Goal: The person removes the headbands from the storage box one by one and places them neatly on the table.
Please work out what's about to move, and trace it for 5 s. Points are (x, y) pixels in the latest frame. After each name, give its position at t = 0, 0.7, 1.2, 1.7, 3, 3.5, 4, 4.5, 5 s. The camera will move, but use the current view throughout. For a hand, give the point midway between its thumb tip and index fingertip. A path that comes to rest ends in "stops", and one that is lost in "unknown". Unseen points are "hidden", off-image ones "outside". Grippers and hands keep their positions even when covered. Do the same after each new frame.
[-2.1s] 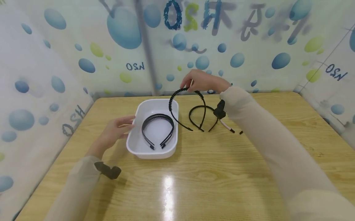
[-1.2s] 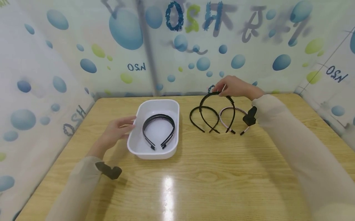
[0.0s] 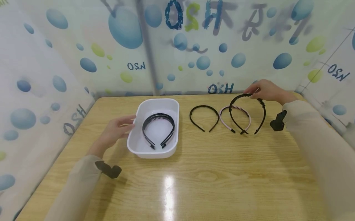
thick black ridged headband: (247, 113) (263, 118) (270, 120) (268, 121) stops
right hand: (245, 95) (261, 101) (267, 104) (265, 107) (263, 106) (249, 98) (231, 96) (210, 100) (187, 103)

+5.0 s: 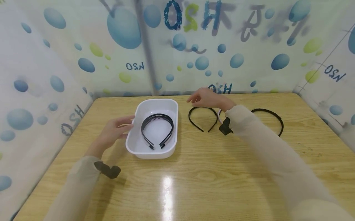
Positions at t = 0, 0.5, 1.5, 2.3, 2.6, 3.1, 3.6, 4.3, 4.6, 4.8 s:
thin black toothed headband: (158, 130) (158, 130) (158, 130) (158, 130) (158, 130) (158, 128) (158, 125) (159, 119) (161, 116) (164, 114)
right hand: (187, 104) (170, 107) (155, 109) (156, 114) (157, 114) (157, 113) (157, 109) (159, 102) (160, 100) (163, 98)

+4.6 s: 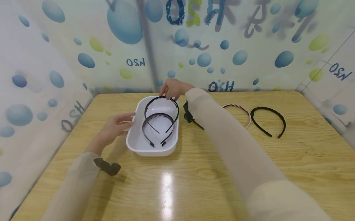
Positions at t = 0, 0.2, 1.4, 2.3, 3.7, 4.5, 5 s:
thin black toothed headband: (162, 114) (165, 112) (200, 117) (210, 139) (206, 149) stops
right hand: (161, 98) (164, 96) (195, 98) (205, 121) (205, 132) (195, 122) (176, 114)

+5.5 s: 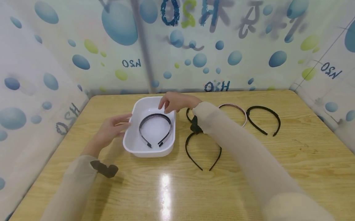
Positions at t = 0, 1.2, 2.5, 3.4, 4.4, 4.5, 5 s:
black toothed headband with pale marking: (155, 130) (155, 130) (154, 129) (154, 126) (155, 119) (156, 117) (161, 112)
right hand: (158, 111) (144, 112) (150, 114) (149, 110) (150, 100) (150, 99) (154, 93)

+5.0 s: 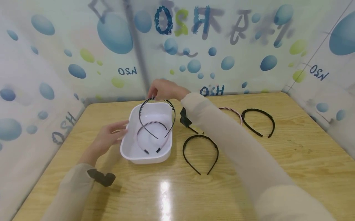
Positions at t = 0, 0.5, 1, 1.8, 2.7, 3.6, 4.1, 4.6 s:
black toothed headband with pale marking: (157, 117) (169, 115) (183, 114) (219, 125) (236, 145) (238, 153) stops
right hand: (149, 99) (160, 96) (173, 96) (210, 109) (227, 126) (228, 134) stops

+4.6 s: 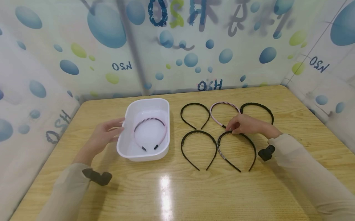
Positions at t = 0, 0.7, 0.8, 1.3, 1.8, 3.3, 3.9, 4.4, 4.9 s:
right hand: (226, 132) (226, 128) (225, 126) (210, 119) (190, 116) (143, 110) (141, 110) (136, 113) (139, 116)

